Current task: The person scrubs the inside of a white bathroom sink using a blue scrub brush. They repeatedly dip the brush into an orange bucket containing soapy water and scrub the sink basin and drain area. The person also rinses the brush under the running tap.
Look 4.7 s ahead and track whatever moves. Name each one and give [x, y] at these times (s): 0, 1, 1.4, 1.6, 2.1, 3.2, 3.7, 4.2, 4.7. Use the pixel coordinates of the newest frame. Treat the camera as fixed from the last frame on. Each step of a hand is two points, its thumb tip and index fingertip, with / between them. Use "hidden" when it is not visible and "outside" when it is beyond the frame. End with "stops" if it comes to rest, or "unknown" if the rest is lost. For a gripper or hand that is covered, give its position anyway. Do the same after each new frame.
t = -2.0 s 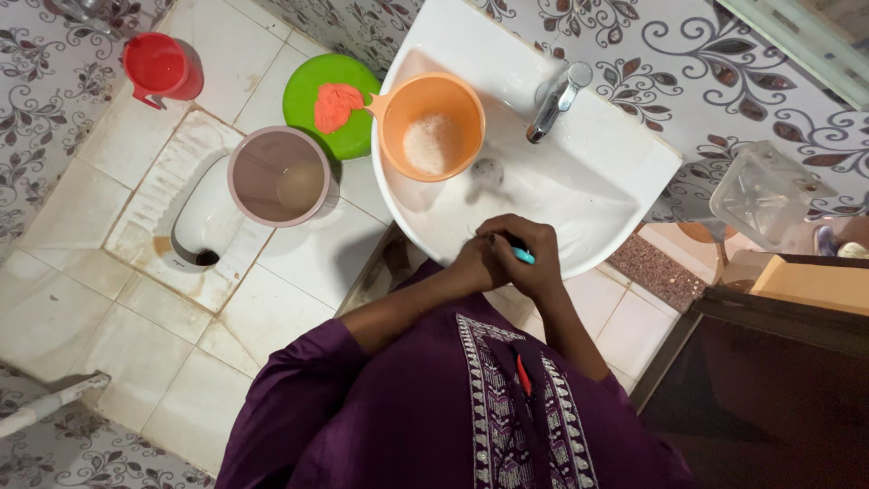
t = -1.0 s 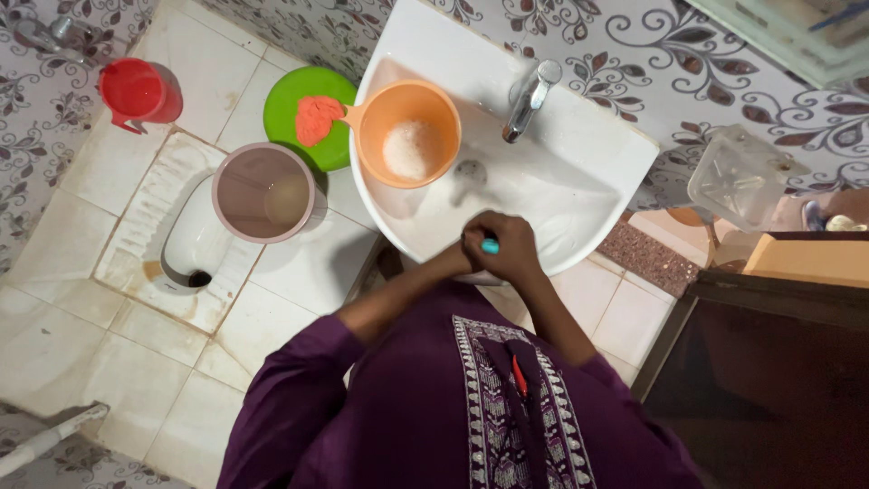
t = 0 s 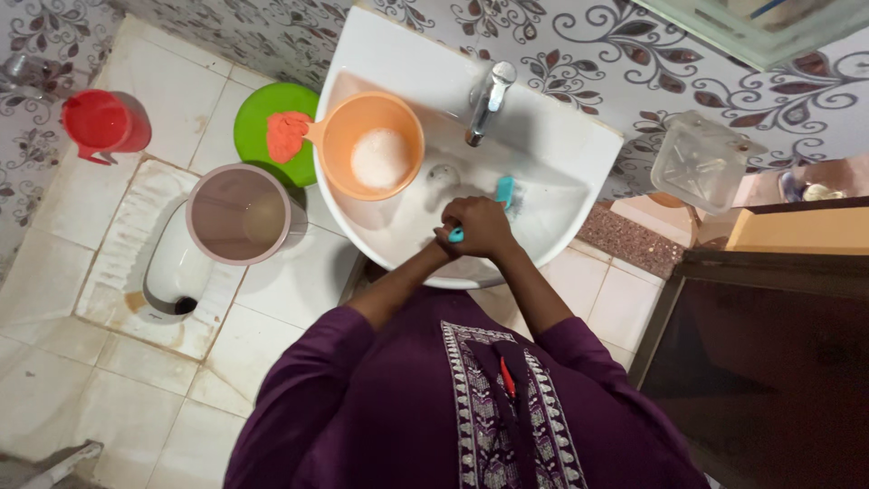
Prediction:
turquoise scrub brush: [482, 212] [542, 245] [536, 221] [538, 242] [559, 250] [590, 182] [533, 159] [579, 176] [554, 171]
left hand: [488, 232]/[495, 216] [532, 277]/[536, 260] [536, 267]/[535, 251] [532, 287]/[532, 271] [539, 293]/[545, 278] [578, 239]/[593, 228] [535, 217]/[548, 203] [570, 230]/[587, 218] [553, 228]/[566, 215]
right hand: [437, 236]/[449, 224] [503, 254]/[507, 246] [515, 240]/[516, 234] [506, 262]/[513, 256] [534, 268]/[547, 257] [562, 205]/[581, 186] [511, 193]/[523, 169] [552, 193]/[562, 184] [538, 194]/[545, 179]

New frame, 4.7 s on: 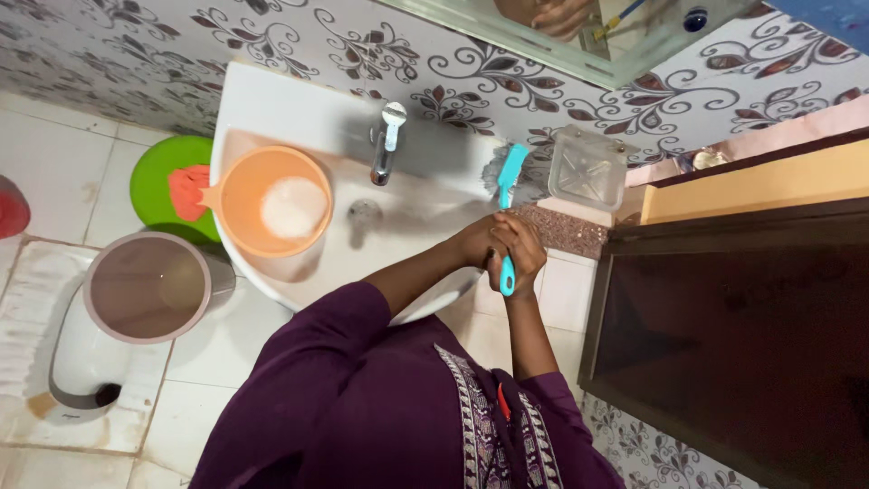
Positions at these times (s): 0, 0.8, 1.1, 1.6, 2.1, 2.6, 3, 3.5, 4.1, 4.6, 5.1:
turquoise scrub brush: [506, 217] [553, 232] [536, 211] [547, 280] [513, 338] [489, 336] [475, 315] [446, 357] [431, 367] [426, 354] [389, 328]
left hand: [517, 266]/[528, 253] [556, 267]/[567, 257] [536, 256]/[544, 248] [553, 303]/[561, 294] [524, 346]/[530, 336] [492, 362]/[499, 353] [477, 338]/[484, 332] [456, 373]/[462, 367] [442, 394]/[454, 370] [437, 391]/[441, 373] [417, 348]/[410, 339]
right hand: [490, 247]/[495, 231] [518, 253]/[531, 240] [505, 245]/[513, 227] [521, 315]/[531, 296] [485, 377]/[495, 357] [450, 368]/[453, 351] [434, 342]/[440, 329] [396, 385]/[405, 370] [372, 405]/[381, 386] [372, 398]/[374, 383] [367, 395]/[364, 373]

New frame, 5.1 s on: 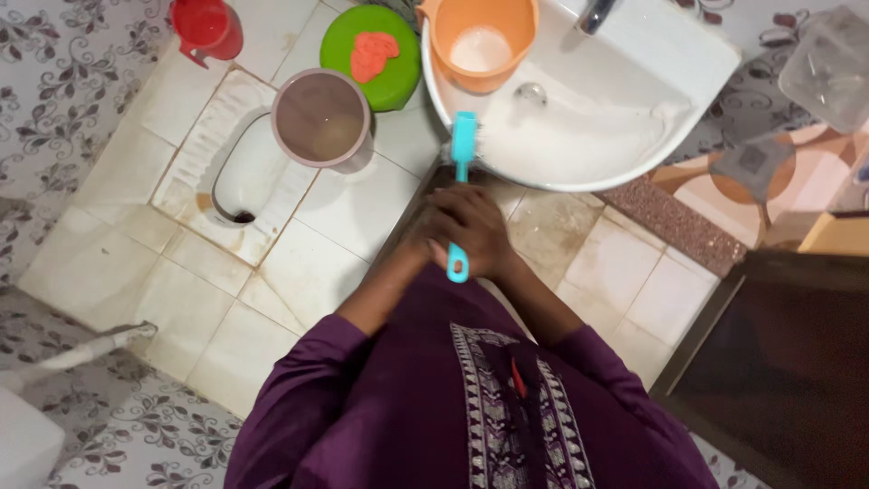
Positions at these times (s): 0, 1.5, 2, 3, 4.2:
turquoise scrub brush: [460, 194] [486, 186] [448, 113] [491, 171] [548, 146]
left hand: [475, 234]/[470, 223] [518, 213]/[513, 210] [476, 154]/[472, 141] [523, 214]/[518, 206] [585, 175]/[573, 170]
right hand: [431, 243]/[434, 218] [482, 223]/[478, 195] [432, 160]/[429, 122] [485, 199]/[487, 168] [578, 148]/[562, 128]

